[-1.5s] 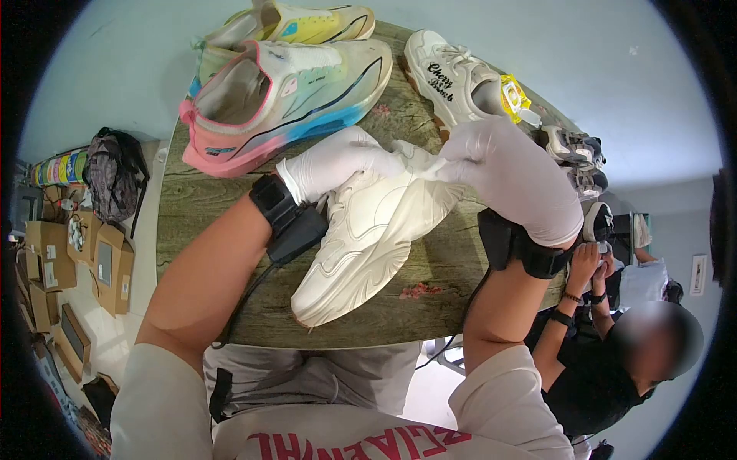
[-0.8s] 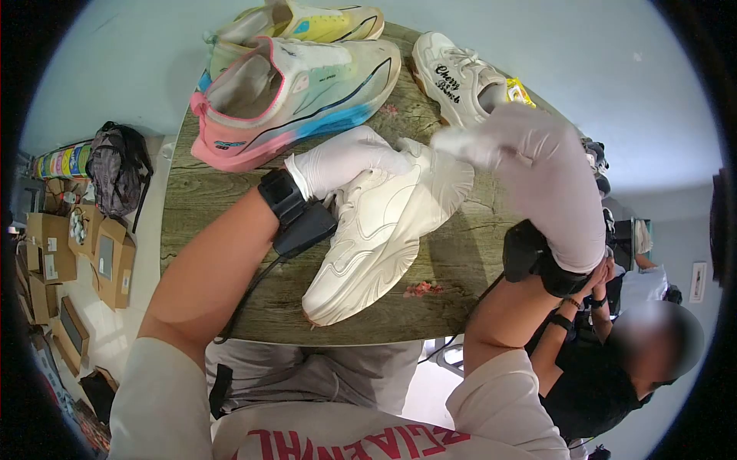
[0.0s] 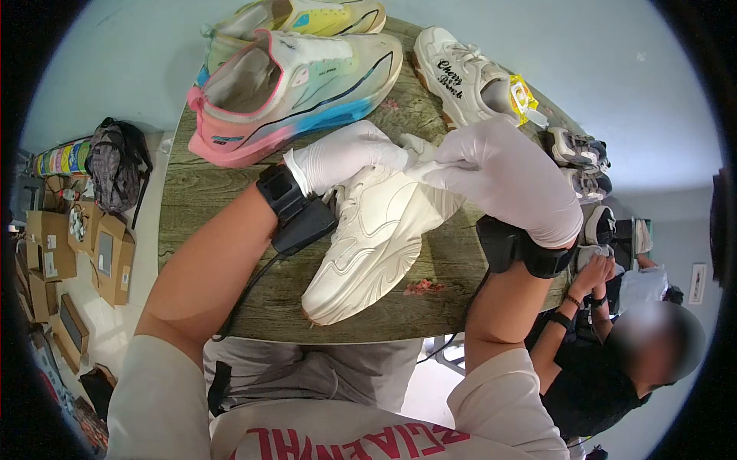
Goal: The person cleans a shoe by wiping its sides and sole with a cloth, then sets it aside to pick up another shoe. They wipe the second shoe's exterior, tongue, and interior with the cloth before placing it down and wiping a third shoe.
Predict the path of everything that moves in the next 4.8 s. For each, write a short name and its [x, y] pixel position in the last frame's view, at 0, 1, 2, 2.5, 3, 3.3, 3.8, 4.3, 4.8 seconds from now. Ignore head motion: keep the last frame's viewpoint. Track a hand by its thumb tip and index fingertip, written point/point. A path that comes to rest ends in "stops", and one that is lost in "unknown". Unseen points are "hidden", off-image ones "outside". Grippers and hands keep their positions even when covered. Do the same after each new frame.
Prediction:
white chunky sneaker: [380, 227] [373, 229] [378, 229] [378, 229] [373, 231] [375, 225] [369, 230] [367, 232] [357, 232]
white wiping cloth: [419, 168] [391, 203] [408, 179] [402, 205] [378, 240] [388, 183] [376, 246] [366, 264] [343, 291]
left hand: [407, 156]/[391, 179] [410, 157]/[396, 179] [401, 159]/[395, 178] [406, 158]/[399, 178] [401, 157]/[399, 178] [404, 173]/[413, 170] [409, 157]/[406, 176] [409, 159]/[404, 177] [415, 161]/[389, 184]
right hand: [435, 178]/[442, 168] [419, 211]/[425, 200] [428, 189]/[438, 179] [424, 212]/[434, 203] [401, 243]/[402, 234] [413, 195]/[410, 183] [400, 240]/[397, 231] [389, 261]/[385, 256] [380, 277]/[361, 269]

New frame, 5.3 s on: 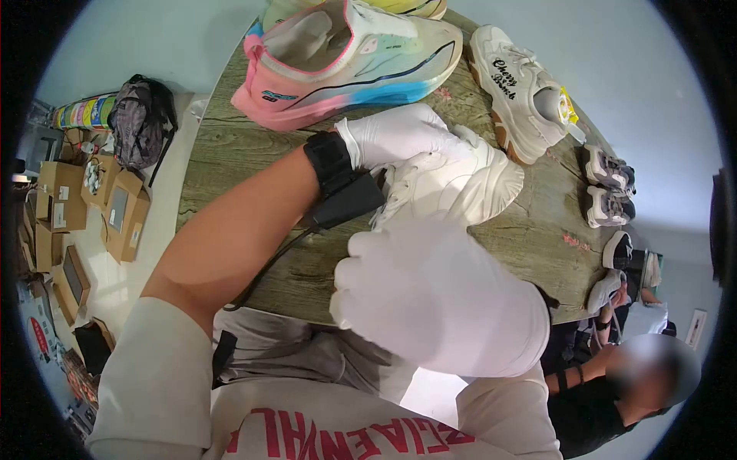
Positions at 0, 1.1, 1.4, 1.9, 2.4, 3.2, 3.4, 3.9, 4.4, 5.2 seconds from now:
white wiping cloth: hidden [456, 200] [444, 208] [420, 238] [391, 282] [513, 120] [491, 146] [478, 148] [473, 157] [460, 174]
left hand: [463, 153]/[434, 171] [452, 126]/[450, 141] [457, 131]/[453, 143] [459, 130]/[448, 147] [456, 131]/[448, 145] [463, 124]/[457, 150] [460, 124]/[451, 151] [456, 127]/[442, 151] [458, 128]/[447, 150] [457, 127]/[453, 149]
right hand: [377, 310]/[369, 305] [493, 207]/[478, 195] [479, 211]/[466, 204] [460, 238]/[442, 233] [440, 292]/[419, 286] [535, 128]/[537, 117] [511, 152]/[512, 139] [500, 157]/[496, 144] [485, 163]/[497, 158] [481, 183]/[484, 180]

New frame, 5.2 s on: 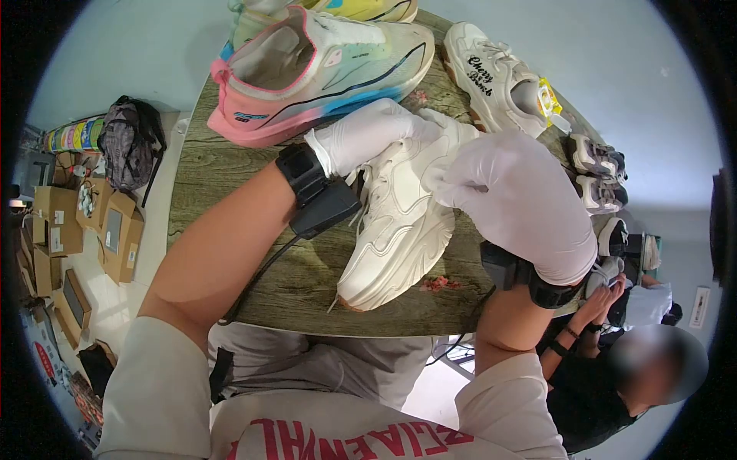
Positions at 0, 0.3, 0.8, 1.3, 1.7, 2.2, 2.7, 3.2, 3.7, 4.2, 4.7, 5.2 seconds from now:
white chunky sneaker: [411, 209] [410, 211] [402, 212] [400, 229] [395, 238] [404, 214] [411, 212] [389, 218] [409, 211] stops
white wiping cloth: [435, 178] [433, 183] [416, 212] [357, 201] [376, 214] [410, 213] [430, 185] [374, 228] [431, 180] [437, 154] [479, 95] [424, 174]
left hand: [431, 130]/[430, 152] [431, 131]/[429, 151] [432, 132]/[430, 150] [427, 129]/[430, 153] [438, 130]/[436, 148] [433, 136]/[428, 154] [433, 134]/[420, 155] [435, 131]/[427, 155] [430, 136]/[424, 157] [426, 134]/[418, 157] [435, 102]/[437, 140] [423, 84]/[430, 127]
right hand: [456, 185]/[460, 182] [452, 195]/[461, 190] [435, 213]/[432, 205] [396, 193]/[379, 183] [412, 220]/[396, 215] [440, 221]/[418, 213] [461, 194]/[456, 183] [410, 235]/[397, 232] [468, 180]/[464, 175] [455, 165]/[466, 162] [497, 85]/[501, 86] [445, 170]/[442, 160]

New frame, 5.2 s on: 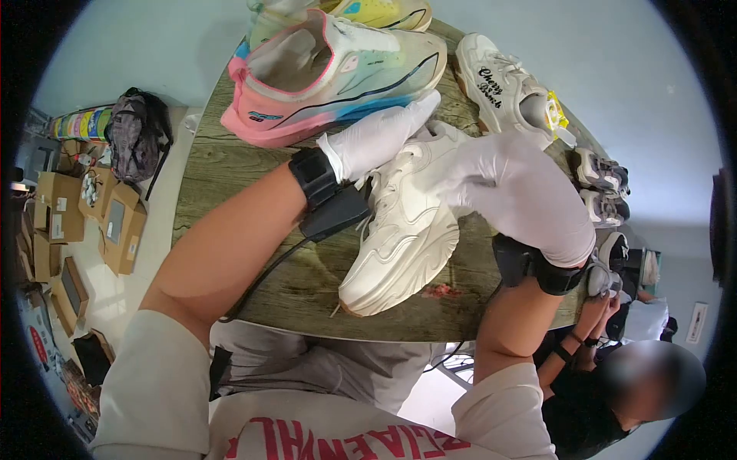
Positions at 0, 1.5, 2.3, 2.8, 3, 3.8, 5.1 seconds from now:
white wiping cloth: [433, 182] [472, 138] [477, 145] [481, 150] [475, 155] [515, 136] [440, 182]
left hand: [436, 94]/[440, 136] [449, 131]/[450, 153] [451, 154]/[443, 167] [450, 151]/[442, 167] [451, 152]/[442, 168] [447, 153]/[441, 164] [441, 150]/[436, 159]
right hand: [454, 179]/[451, 170] [489, 141]/[494, 136] [496, 149]/[504, 152] [499, 162]/[500, 153] [497, 163]/[497, 156] [521, 148]/[515, 139] [468, 183]/[460, 176]

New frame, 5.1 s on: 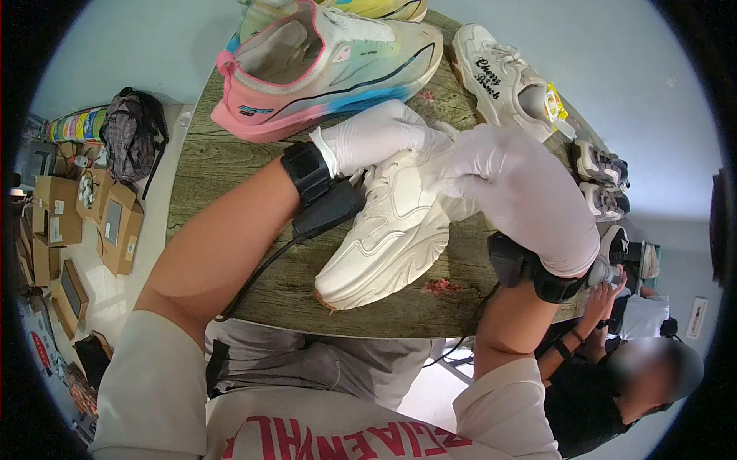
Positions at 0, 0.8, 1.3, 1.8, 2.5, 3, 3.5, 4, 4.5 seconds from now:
white wiping cloth: [433, 175] [411, 217] [482, 156] [469, 176] [461, 160] [435, 201] [403, 223] [428, 228] [402, 238]
right hand: [462, 176]/[454, 169] [447, 215]/[436, 206] [495, 157]/[500, 154] [492, 178]/[490, 169] [487, 171]/[487, 159] [465, 202]/[451, 188] [433, 225]/[427, 217] [445, 237]/[438, 227] [429, 240]/[422, 230]

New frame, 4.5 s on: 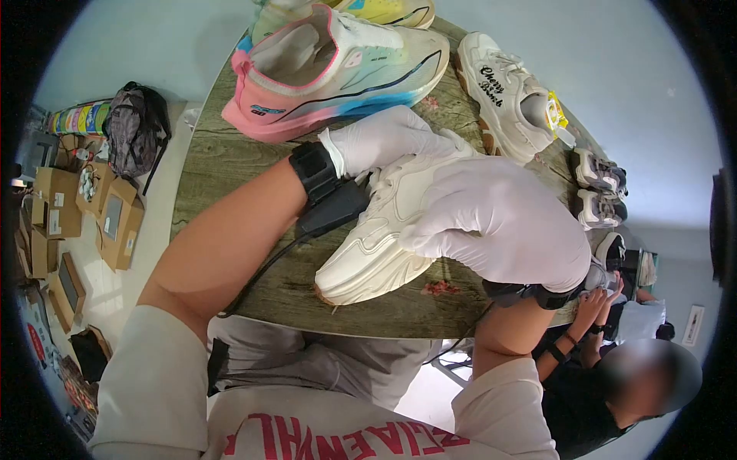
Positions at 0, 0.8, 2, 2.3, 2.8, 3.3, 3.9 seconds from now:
white chunky sneaker: [397, 216] [407, 202] [395, 217] [391, 218] [396, 189] [395, 215] [376, 261]
white wiping cloth: [409, 238] [331, 310] [412, 229] [404, 234] [412, 209] [423, 168] [346, 238]
left hand: [444, 148]/[437, 165] [451, 148]/[436, 169] [440, 147]/[437, 162] [444, 147]/[436, 164] [448, 148]/[425, 168] [446, 147]/[427, 166] [450, 149]/[417, 167]
right hand: [434, 240]/[428, 231] [370, 312]/[367, 301] [441, 224]/[432, 222] [434, 233]/[431, 227] [390, 271]/[378, 266] [452, 191]/[428, 167] [383, 234]/[375, 236]

